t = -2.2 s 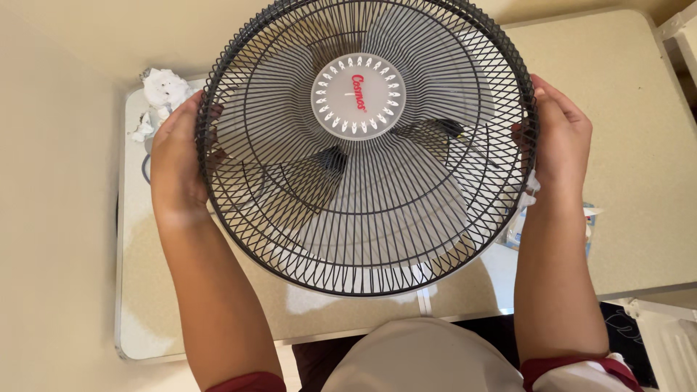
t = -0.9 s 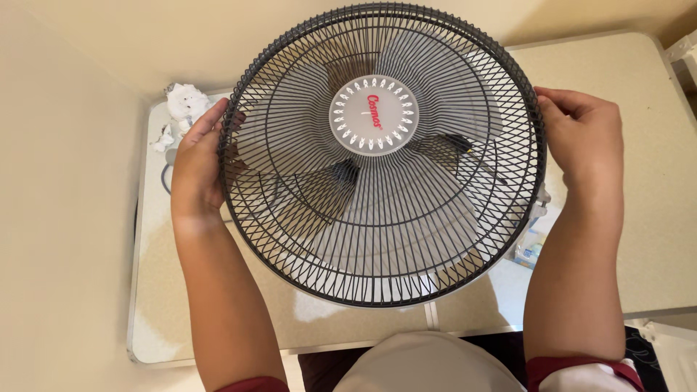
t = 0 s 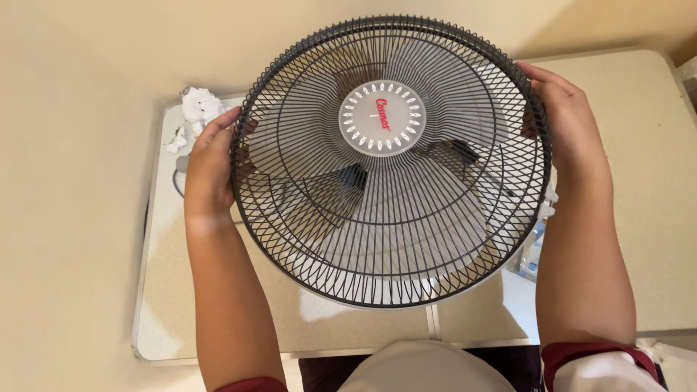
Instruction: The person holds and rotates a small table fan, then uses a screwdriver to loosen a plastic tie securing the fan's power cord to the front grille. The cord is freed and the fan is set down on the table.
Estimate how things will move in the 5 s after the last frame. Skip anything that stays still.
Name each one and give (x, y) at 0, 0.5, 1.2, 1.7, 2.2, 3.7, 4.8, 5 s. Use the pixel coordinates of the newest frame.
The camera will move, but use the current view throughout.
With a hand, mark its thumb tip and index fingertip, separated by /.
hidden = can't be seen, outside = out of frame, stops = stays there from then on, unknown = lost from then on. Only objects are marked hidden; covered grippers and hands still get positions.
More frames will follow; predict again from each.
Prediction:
left hand: (231, 129)/(242, 111) (245, 84)/(257, 86) (260, 78)/(270, 89) (256, 77)/(268, 90) (254, 71)/(268, 76) (249, 87)/(259, 91) (269, 109)/(260, 90) (266, 109)/(257, 92)
right hand: (540, 84)/(515, 67) (539, 86)/(514, 70) (530, 71)/(512, 67) (529, 70)/(513, 68) (530, 71)/(512, 68) (530, 65)/(514, 63) (524, 69)/(516, 67) (525, 68)/(515, 66)

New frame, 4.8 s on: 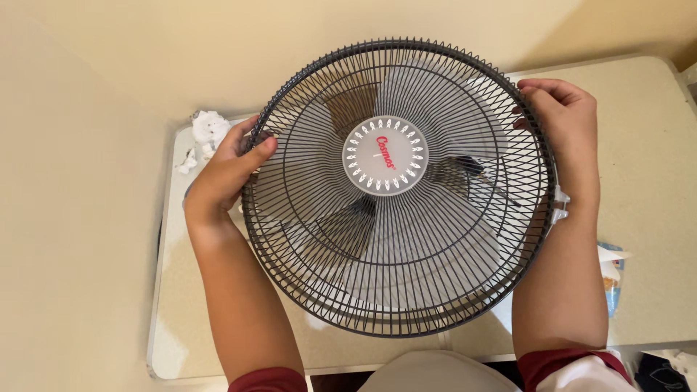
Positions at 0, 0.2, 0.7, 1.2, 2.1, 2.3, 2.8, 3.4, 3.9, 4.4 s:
left hand: (273, 139)/(264, 119) (270, 140)/(261, 120) (267, 141)/(261, 122) (269, 138)/(260, 122) (270, 131)/(257, 123) (268, 130)/(257, 123) (267, 129)/(255, 127) (243, 135)/(259, 131) (236, 148)/(247, 139) (242, 148)/(254, 140)
right hand: (527, 90)/(519, 87) (527, 89)/(518, 87) (542, 101)/(531, 96) (575, 202)/(579, 152) (559, 210)/(567, 176) (559, 214)/(569, 173) (561, 202)/(576, 170) (555, 197)/(581, 169) (567, 193)/(572, 161) (574, 177)/(568, 154)

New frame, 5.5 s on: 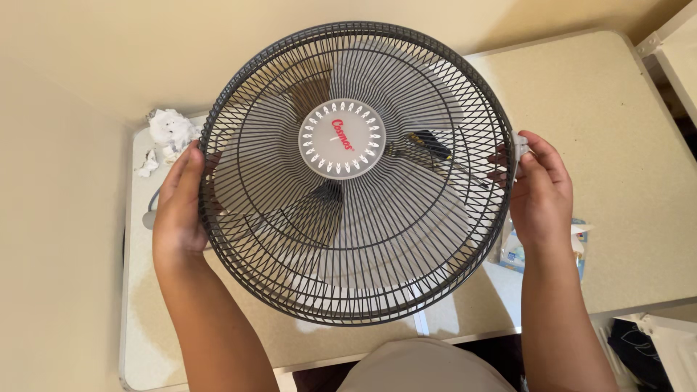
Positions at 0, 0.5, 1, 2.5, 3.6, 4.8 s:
grey plastic rim ring with clasp: (357, 171) (356, 170) (354, 169) (355, 163) (349, 161) (334, 219)
left hand: (192, 151)/(202, 143) (189, 151)/(202, 141) (186, 152)/(202, 141) (197, 168)/(198, 149) (196, 213)/(155, 198) (445, 176)/(450, 144)
right hand: (527, 156)/(520, 134) (523, 158)/(521, 132) (525, 157)/(522, 130) (505, 143)/(497, 117) (537, 124)/(529, 95) (467, 188)/(487, 156)

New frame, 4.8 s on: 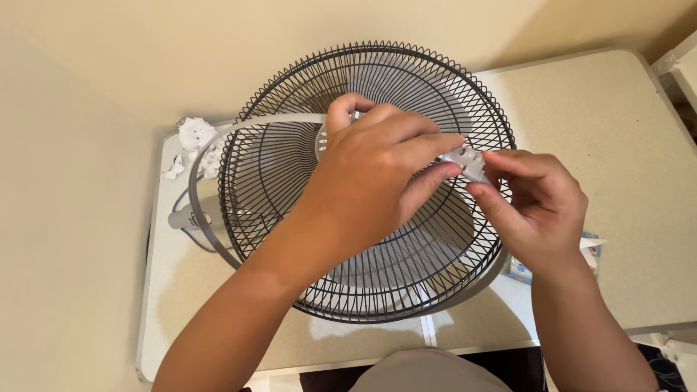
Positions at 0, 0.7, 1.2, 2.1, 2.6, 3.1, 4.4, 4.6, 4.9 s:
grey plastic rim ring with clasp: (348, 212) (351, 215) (351, 215) (355, 230) stops
black and yellow screwdriver: hidden hidden hidden (475, 161) (479, 132) (665, 170) (589, 194) stops
left hand: (452, 172)/(457, 143) (463, 174)/(468, 146) (472, 191)/(460, 153) (464, 175)/(457, 144) (464, 180)/(456, 150) (464, 178)/(460, 158) (457, 168)/(458, 148) stops
right hand: (475, 189)/(494, 159) (472, 192)/(497, 160) (467, 195)/(484, 166) (466, 172)/(462, 161) (495, 148)/(499, 145) (653, 172)/(677, 169) (600, 198)/(591, 198) stops

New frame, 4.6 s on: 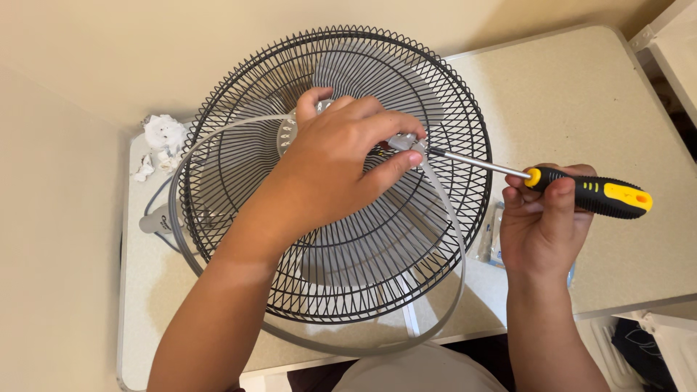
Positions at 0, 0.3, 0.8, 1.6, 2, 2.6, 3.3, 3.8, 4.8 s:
black and yellow screwdriver: (550, 182) (550, 184) (549, 178) (535, 184) (526, 177) (503, 176) (503, 174) (505, 174) (507, 166)
left hand: (415, 160)/(417, 142) (412, 160)/(414, 143) (412, 163)/(411, 141) (394, 153)/(391, 135) (388, 155)/(385, 136) (385, 143)/(370, 122) (387, 144)/(376, 123) (392, 141)/(373, 112) (393, 139)/(373, 116)
right hand: (567, 184)/(560, 182) (566, 189)/(562, 184) (554, 178)/(594, 161) (594, 209)/(654, 173) (623, 204)/(618, 173) (581, 191)/(545, 202) (537, 196)/(576, 168) (534, 201)/(562, 181) (566, 188)/(562, 178)

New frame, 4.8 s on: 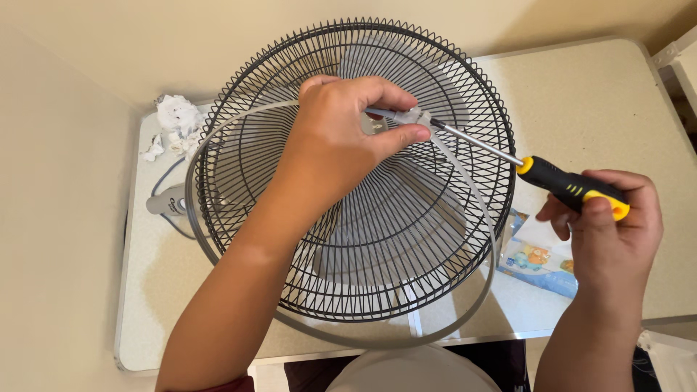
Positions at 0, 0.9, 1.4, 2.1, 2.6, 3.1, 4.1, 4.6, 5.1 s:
left hand: (430, 136)/(410, 111) (430, 127)/(411, 103) (427, 126)/(408, 100) (431, 136)/(405, 64) (432, 132)/(410, 73) (438, 136)/(423, 72) (435, 135)/(422, 74) (428, 132)/(417, 77) (429, 136)/(426, 98)
right hand: (600, 199)/(593, 188) (597, 208)/(584, 190) (600, 205)/(600, 182) (595, 198)/(599, 176) (624, 182)/(579, 191) (645, 183)/(567, 192) (616, 195)/(590, 201) (619, 190)/(598, 190) (607, 205)/(586, 193)

